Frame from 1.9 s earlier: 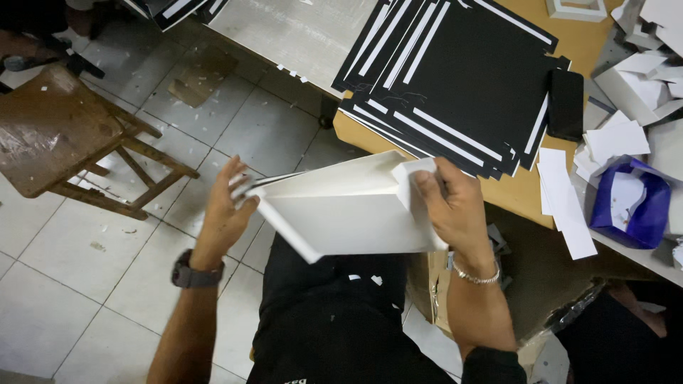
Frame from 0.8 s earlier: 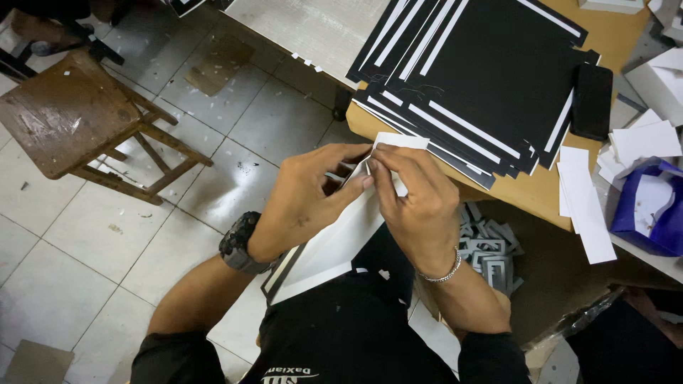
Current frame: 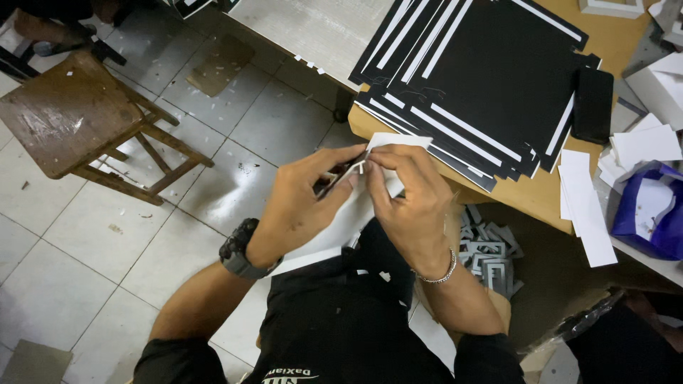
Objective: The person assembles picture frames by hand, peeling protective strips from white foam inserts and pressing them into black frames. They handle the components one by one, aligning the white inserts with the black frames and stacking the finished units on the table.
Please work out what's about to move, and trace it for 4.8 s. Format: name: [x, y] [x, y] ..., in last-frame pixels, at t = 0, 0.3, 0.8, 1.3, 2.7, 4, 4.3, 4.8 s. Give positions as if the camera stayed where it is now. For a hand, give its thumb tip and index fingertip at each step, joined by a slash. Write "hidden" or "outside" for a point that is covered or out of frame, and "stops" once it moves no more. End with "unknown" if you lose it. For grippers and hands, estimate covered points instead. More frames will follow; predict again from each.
black and white folded cardboard tray: [344, 213] [350, 208] [349, 206] [361, 218] [367, 212] [354, 222] [354, 224] [351, 230]
left hand: [354, 175]/[366, 150] [352, 185]/[372, 154] [320, 156]/[340, 126] [328, 168]/[351, 149] [367, 210]/[358, 185] [363, 216]/[361, 195] [364, 216]/[362, 197] [365, 218]/[354, 191]
right hand: [368, 157]/[368, 159] [380, 159]/[381, 162] [398, 162]/[418, 126] [372, 156]/[382, 150] [378, 184]/[370, 179] [372, 207]/[362, 195] [371, 210]/[361, 196] [365, 210]/[361, 198]

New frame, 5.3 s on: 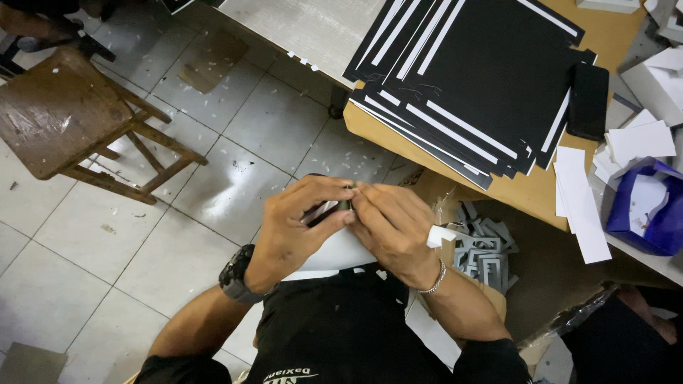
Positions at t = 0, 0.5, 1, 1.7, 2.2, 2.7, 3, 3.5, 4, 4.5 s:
black and white folded cardboard tray: [344, 239] [308, 210] [310, 216] [278, 240] [285, 241] [293, 232] [283, 197] [300, 215] [306, 220] [313, 209]
left hand: [355, 213]/[350, 192] [200, 149]/[207, 144] [261, 172]/[259, 147] [276, 172]/[281, 155] [281, 175]/[288, 154] [289, 182]/[300, 151] [244, 176]/[250, 144] [293, 181]/[299, 159] [299, 173]/[310, 159] [306, 173]/[320, 161]
right hand: [340, 203]/[348, 196] [410, 151]/[424, 111] [301, 150]/[304, 127] [273, 154]/[270, 151] [285, 155]/[283, 154] [303, 152]/[305, 154] [350, 219]/[351, 226] [321, 165]/[312, 151] [333, 162]/[321, 152] [324, 176]/[325, 166]

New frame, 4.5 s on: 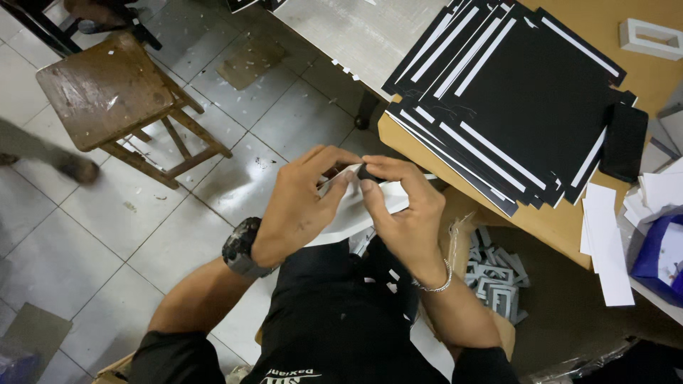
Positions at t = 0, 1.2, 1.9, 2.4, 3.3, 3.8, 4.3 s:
black and white folded cardboard tray: [350, 208] [370, 211] [367, 212] [360, 208] [351, 194] [368, 218] [368, 209]
left hand: [347, 172]/[363, 163] [380, 215]/[384, 195] [383, 218]/[390, 210] [372, 198]/[375, 190] [254, 143]/[243, 124] [389, 157]/[397, 142] [396, 169]/[404, 151]
right hand: [365, 177]/[367, 168] [386, 205]/[385, 192] [392, 213]/[391, 198] [377, 195]/[379, 179] [433, 162]/[420, 160] [424, 150]/[441, 142] [404, 159]/[403, 157]

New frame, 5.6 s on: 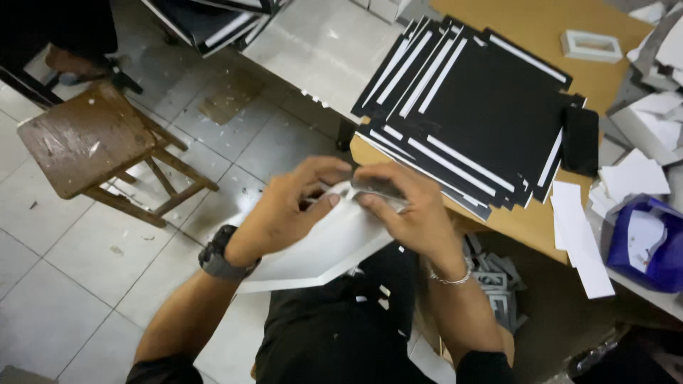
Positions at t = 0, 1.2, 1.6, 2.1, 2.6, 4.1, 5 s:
black and white folded cardboard tray: [331, 237] [332, 226] [334, 233] [327, 235] [318, 235] [256, 252] [247, 141]
left hand: [339, 194]/[351, 162] [354, 223]/[339, 198] [344, 214]/[344, 195] [338, 220]/[352, 210] [343, 225]/[343, 204] [260, 256]/[267, 255] [188, 189]/[201, 194]
right hand: [361, 195]/[364, 174] [363, 210]/[352, 195] [356, 200]/[350, 190] [358, 204]/[350, 198] [355, 214]/[349, 201] [347, 169]/[342, 162] [381, 166]/[385, 147]

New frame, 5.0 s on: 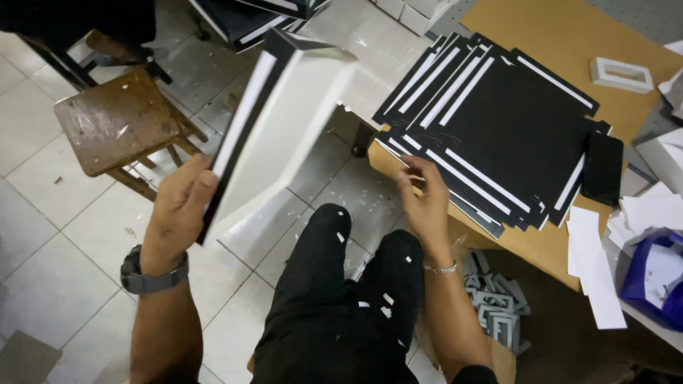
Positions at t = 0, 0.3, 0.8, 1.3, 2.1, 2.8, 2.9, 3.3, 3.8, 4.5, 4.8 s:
black and white folded cardboard tray: [275, 133] [312, 164] [322, 190] [339, 85] outside outside stops
black cardboard sheet with white tape strips: [512, 137] [512, 137] [512, 137] [512, 137] [523, 124] [506, 137] [504, 137] [499, 144] [498, 143] [504, 135] [505, 134]
left hand: [212, 175]/[222, 181] [205, 178]/[225, 201] [234, 187]/[246, 208] [277, 159]/[282, 132] outside [431, 169]/[446, 128] [434, 201]/[453, 161] [432, 204]/[446, 174] [428, 190]/[442, 177] [455, 163]/[470, 138] [455, 157]/[469, 148]
right hand: [397, 173]/[404, 155] [392, 154]/[419, 112] [391, 162]/[404, 140] [412, 172]/[435, 142] [474, 192]/[489, 171] [449, 212]/[479, 175] [442, 222]/[476, 178] [454, 217]/[469, 190] [476, 214]/[473, 193] [489, 191]/[512, 160] [452, 194]/[469, 160]

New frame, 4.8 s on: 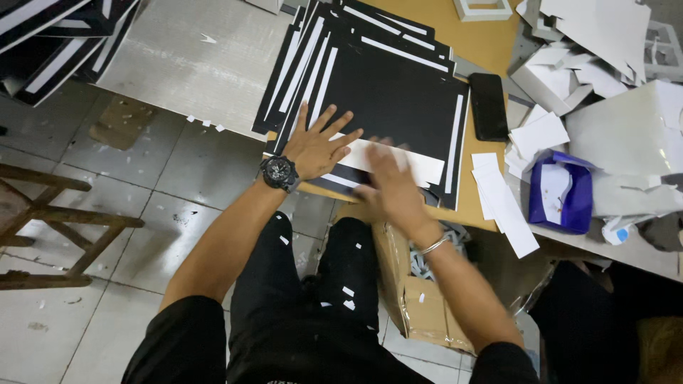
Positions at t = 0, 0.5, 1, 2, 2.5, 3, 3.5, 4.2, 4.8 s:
left hand: [349, 148]/[361, 131] [354, 160]/[358, 131] [354, 161]/[361, 128] [345, 156]/[355, 147] [343, 167]/[351, 164] [346, 188]/[354, 163] [335, 186]/[350, 165] [355, 153]/[359, 139] [355, 154]/[356, 150]
right hand: [360, 187]/[364, 148] [386, 197]/[385, 170] [390, 168]/[399, 142] [392, 169]/[399, 162] [401, 178]/[401, 177] [340, 199]/[364, 164] [416, 204]/[427, 180] [385, 170]/[388, 154] [382, 167]/[391, 162]

